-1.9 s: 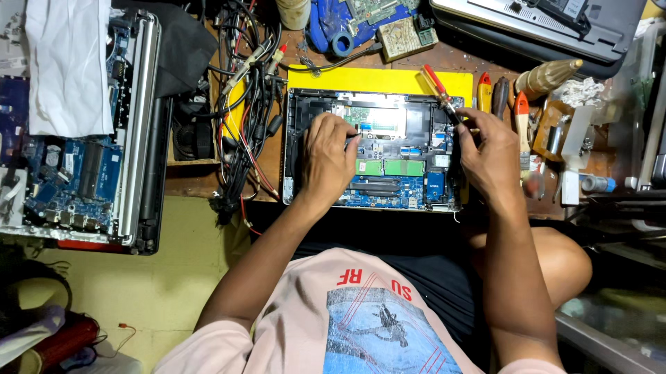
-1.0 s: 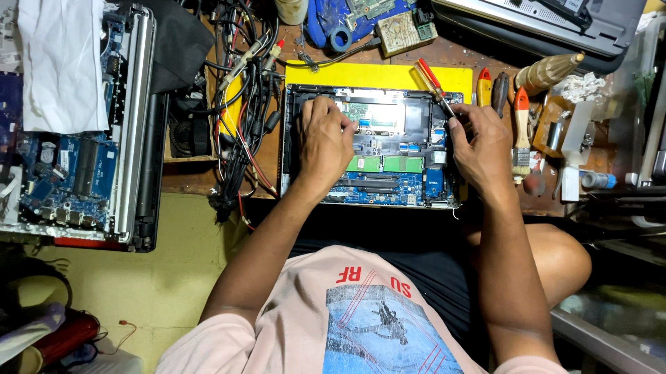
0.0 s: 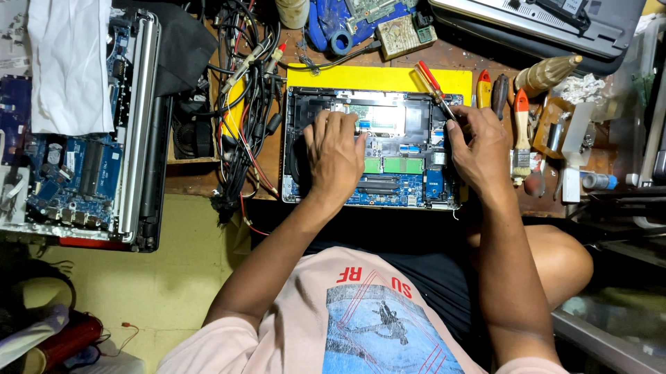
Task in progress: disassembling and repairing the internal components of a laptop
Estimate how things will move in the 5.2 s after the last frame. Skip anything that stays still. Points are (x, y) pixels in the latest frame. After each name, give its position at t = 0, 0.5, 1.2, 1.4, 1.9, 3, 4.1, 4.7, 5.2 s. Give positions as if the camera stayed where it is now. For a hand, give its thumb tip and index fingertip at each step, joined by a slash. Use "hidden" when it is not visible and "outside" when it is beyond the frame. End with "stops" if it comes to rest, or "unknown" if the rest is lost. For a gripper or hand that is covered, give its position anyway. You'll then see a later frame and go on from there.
red-handled screwdriver: (436, 90) (436, 91) (532, 55) (583, 57) (551, 60) (549, 60) (549, 67) (549, 68) (543, 70)
left hand: (359, 134)/(356, 125) (362, 133)/(356, 137) (373, 130)/(372, 133) (403, 140)/(399, 138) (450, 137)/(447, 128) (452, 127)/(451, 130) (442, 128)/(453, 126) (450, 130)/(449, 129) (447, 132)/(451, 126)
right hand: (455, 123)/(455, 110) (455, 124)/(456, 111) (521, 97)/(512, 88) (558, 93)/(550, 84) (537, 93)/(528, 89) (536, 96)/(524, 90) (536, 99)/(525, 94) stops

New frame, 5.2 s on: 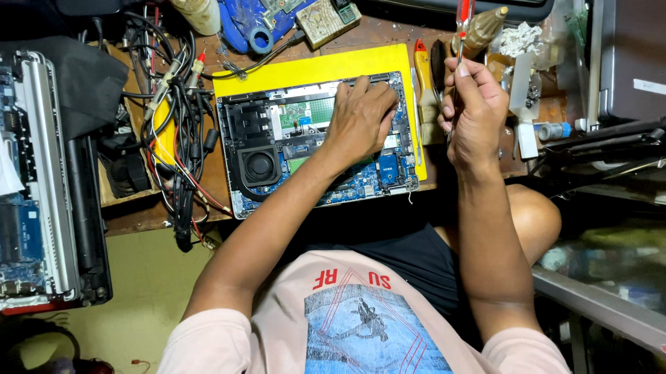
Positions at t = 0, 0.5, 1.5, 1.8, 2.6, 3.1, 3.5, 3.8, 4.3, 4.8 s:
red-handled screwdriver: (462, 32) (463, 33) (469, 33) (466, 31) (422, 57) (405, 98) (398, 90) stops
metal tweezers: (416, 136) (416, 136) (416, 136) (416, 136) (416, 136) (430, 136) (443, 136) (451, 137) (448, 126) (435, 133)
left hand: (390, 112)/(392, 106) (391, 115)/(392, 108) (387, 112)/(392, 110) (389, 116)/(392, 112) (367, 92)/(380, 92) (367, 93)/(375, 89) (367, 92)/(375, 88) (370, 93)/(377, 89) (373, 95)/(381, 91) (375, 97)/(382, 93)
right hand: (460, 66)/(450, 62) (460, 65)/(451, 62) (465, 67)/(457, 63) (463, 67)/(453, 63) (441, 98)/(437, 88) (431, 144)/(429, 131) (427, 142)/(426, 134) (450, 130)/(451, 123) (449, 114)/(448, 114) (449, 99)/(458, 81)

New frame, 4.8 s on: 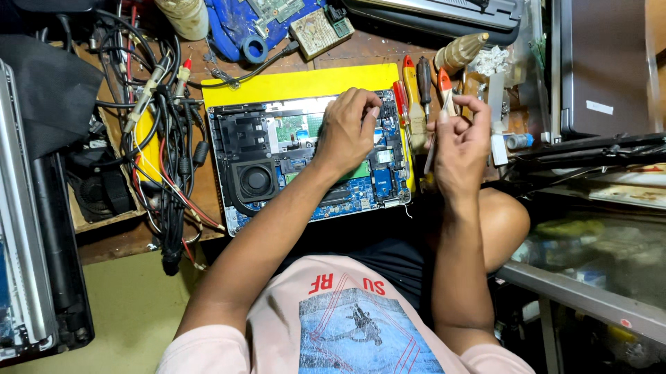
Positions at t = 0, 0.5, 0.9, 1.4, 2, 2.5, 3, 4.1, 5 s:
metal tweezers: (434, 145) (455, 125) (443, 103) (432, 98) (428, 91) (429, 108) (436, 103) (426, 114) (415, 121)
right hand: (445, 114)/(453, 98) (436, 126)/(428, 113) (420, 108)/(417, 109) (412, 102)/(411, 108) (411, 95)/(408, 99) (408, 108)/(415, 112) (417, 103)/(416, 111) (405, 112)/(410, 116) (391, 116)/(395, 123)

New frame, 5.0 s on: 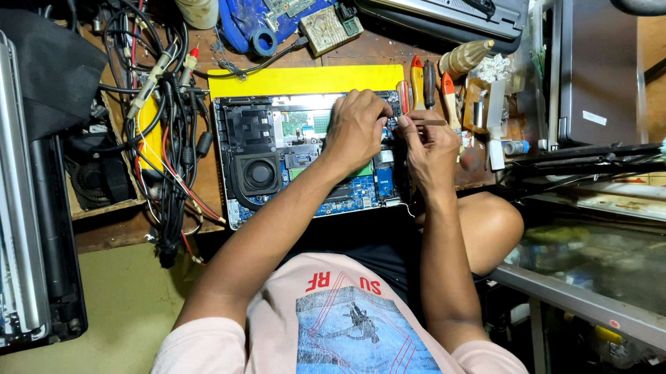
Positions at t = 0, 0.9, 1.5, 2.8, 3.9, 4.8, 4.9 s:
metal tweezers: (423, 122) (416, 120) (457, 121) (449, 123) (438, 141) (428, 122) (428, 121)
right hand: (399, 116)/(402, 123) (400, 112)/(401, 119) (436, 110)/(430, 112) (419, 108)/(411, 108) (415, 135)/(417, 132) (412, 120)/(410, 121) (412, 120)/(411, 119)

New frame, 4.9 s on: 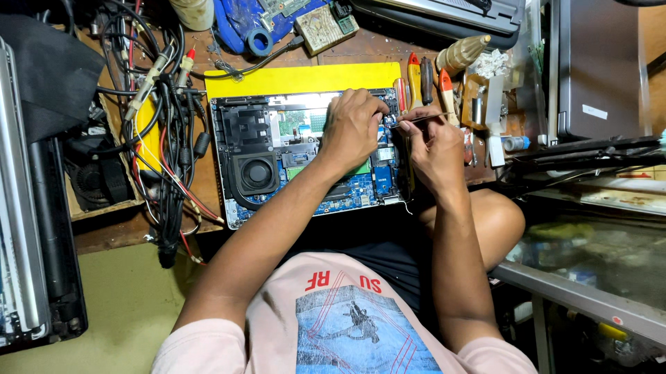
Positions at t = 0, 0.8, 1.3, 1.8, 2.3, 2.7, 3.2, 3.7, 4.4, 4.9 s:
right hand: (408, 118)/(407, 117) (407, 117)/(406, 121) (408, 116)/(405, 121) (405, 114)/(406, 117) (408, 120)/(406, 120) (406, 120)/(405, 122) (397, 121)/(397, 129) (406, 115)/(404, 122) stops

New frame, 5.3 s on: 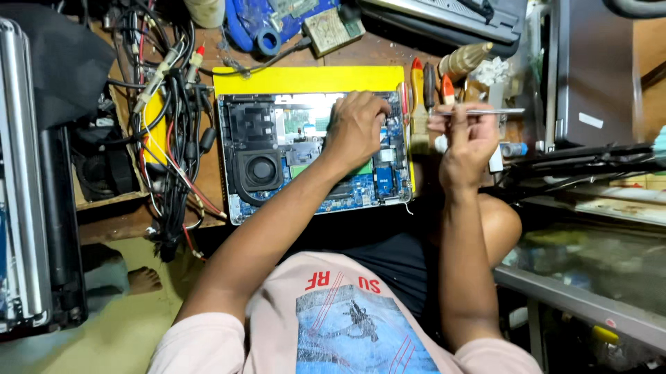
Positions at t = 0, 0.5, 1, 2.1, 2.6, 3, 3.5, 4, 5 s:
metal tweezers: (479, 112) (432, 145) (418, 159) (408, 157) (384, 145) (382, 141) (404, 142) (400, 137) (400, 144)
right hand: (461, 105)/(458, 108) (420, 135)/(420, 130) (408, 149)/(409, 145) (398, 146)/(403, 139) (369, 154)/(387, 149) (377, 152)/(382, 163) (413, 151)/(413, 147) (408, 147)/(408, 139) (404, 150)/(397, 136)

